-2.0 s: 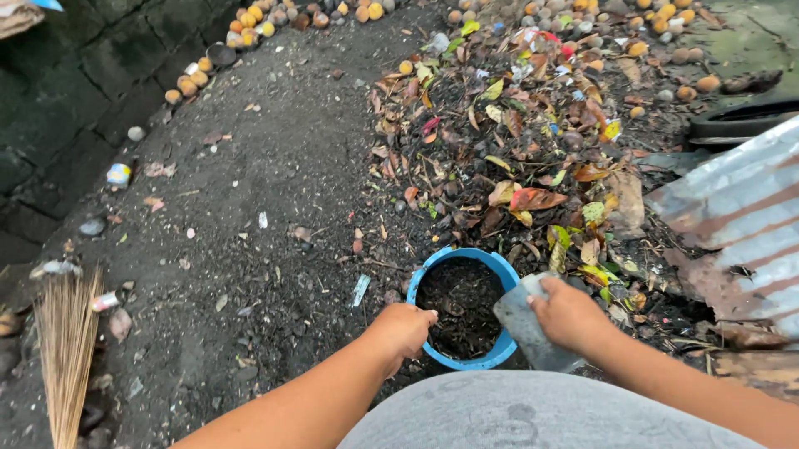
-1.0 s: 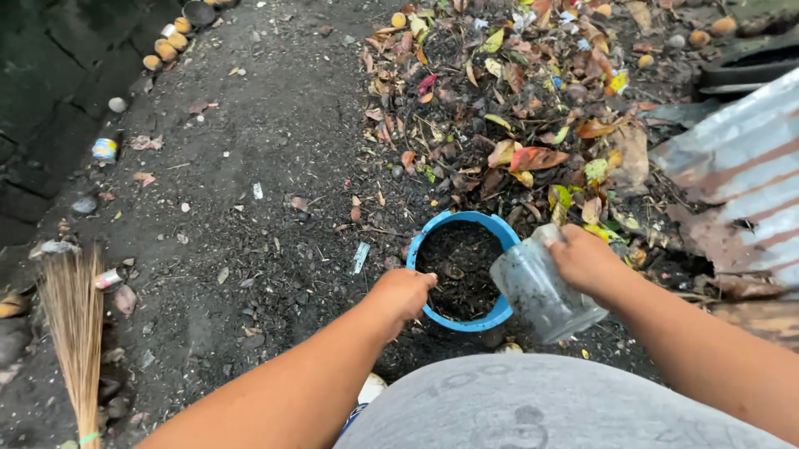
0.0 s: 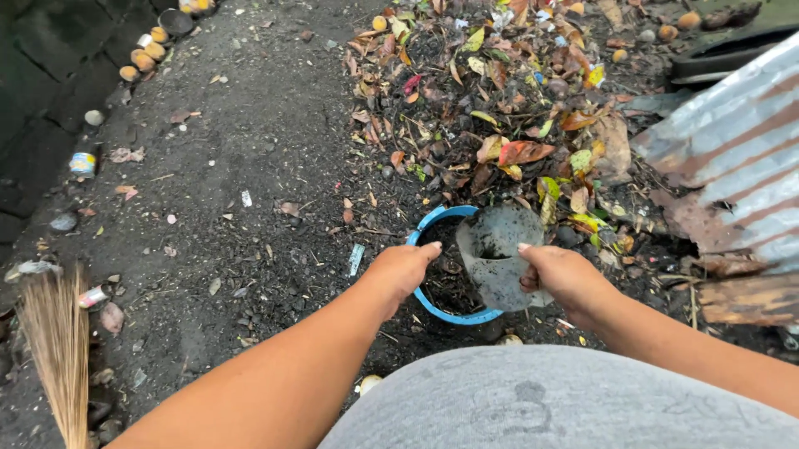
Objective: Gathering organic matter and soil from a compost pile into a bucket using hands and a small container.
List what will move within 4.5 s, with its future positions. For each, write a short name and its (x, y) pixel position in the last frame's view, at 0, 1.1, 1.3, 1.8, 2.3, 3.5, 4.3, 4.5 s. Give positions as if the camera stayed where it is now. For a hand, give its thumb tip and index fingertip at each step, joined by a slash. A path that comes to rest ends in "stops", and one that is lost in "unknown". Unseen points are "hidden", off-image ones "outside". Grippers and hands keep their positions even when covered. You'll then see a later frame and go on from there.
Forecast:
translucent plastic pitcher: (502, 256) (501, 253) (518, 256) (562, 257) (532, 292) (437, 317) (435, 303) (445, 289)
left hand: (437, 248)/(432, 270) (460, 235)/(448, 261) (455, 245)/(449, 263) (446, 259)/(440, 276) (425, 277)/(416, 290) (366, 306)/(358, 321) (381, 289)/(370, 310) (396, 269)/(385, 287)
right hand: (522, 246)/(524, 270) (517, 253)/(523, 278) (536, 254)/(538, 278) (584, 251)/(578, 279) (554, 284)/(549, 309) (452, 319)/(456, 341) (448, 313)/(444, 335) (452, 300)/(447, 318)

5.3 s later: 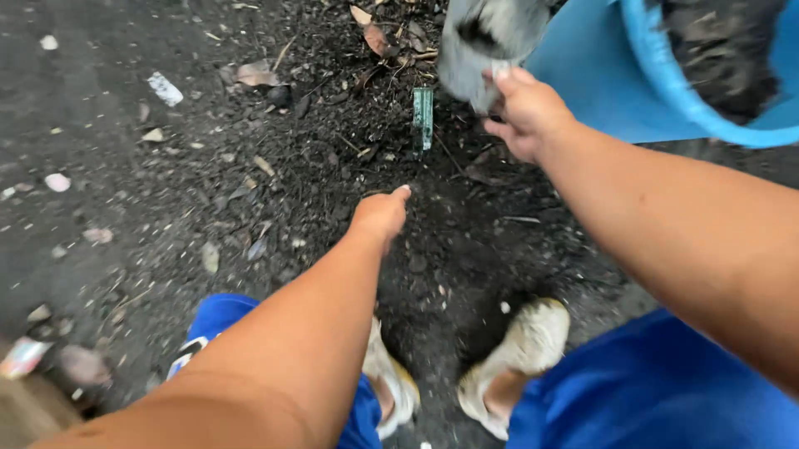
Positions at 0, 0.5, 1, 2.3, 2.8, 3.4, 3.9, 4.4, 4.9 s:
translucent plastic pitcher: (487, 44) (432, 26) stops
left hand: (407, 188)/(400, 207) (423, 173)/(412, 175) (408, 113)/(391, 117) unknown
right hand: (494, 79)/(487, 77) (567, 157)/(570, 178) (564, 138)/(586, 136) unknown

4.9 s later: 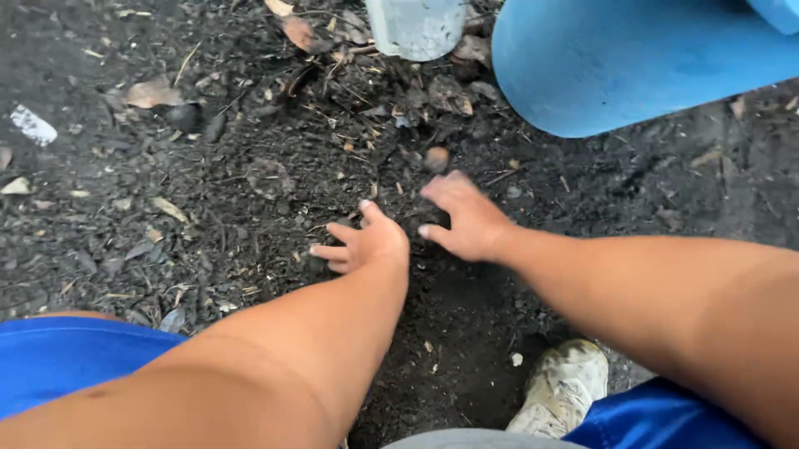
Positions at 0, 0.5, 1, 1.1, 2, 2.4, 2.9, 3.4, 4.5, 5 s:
handful of dark soil: hidden (598, 185) (458, 183) (468, 159) hidden outside outside outside outside hidden
left hand: (363, 203)/(325, 227) (419, 197)/(395, 194) (439, 173)/(449, 180) (448, 148)/(455, 157) unknown
right hand: (423, 233)/(424, 194) (559, 198)/(605, 200) (473, 171)/(450, 183) (487, 149)/(459, 160) unknown

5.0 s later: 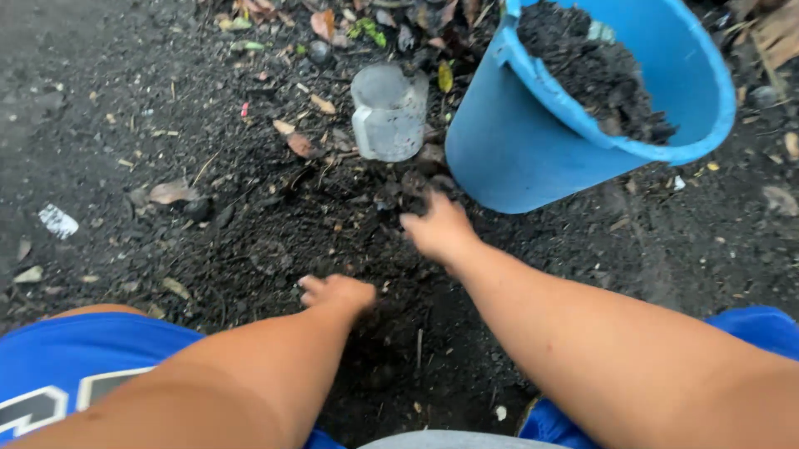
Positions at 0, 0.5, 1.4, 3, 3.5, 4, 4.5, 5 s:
left hand: (367, 291)/(344, 283) (239, 294)/(186, 319) (368, 303)/(372, 302) (597, 85)/(567, 53) (574, 129)/(561, 93) (548, 144)/(558, 75) (411, 280)/(391, 247) (364, 306)/(338, 284)
right hand: (403, 221)/(419, 200) (447, 312)/(471, 336) (365, 311)/(346, 333) unknown

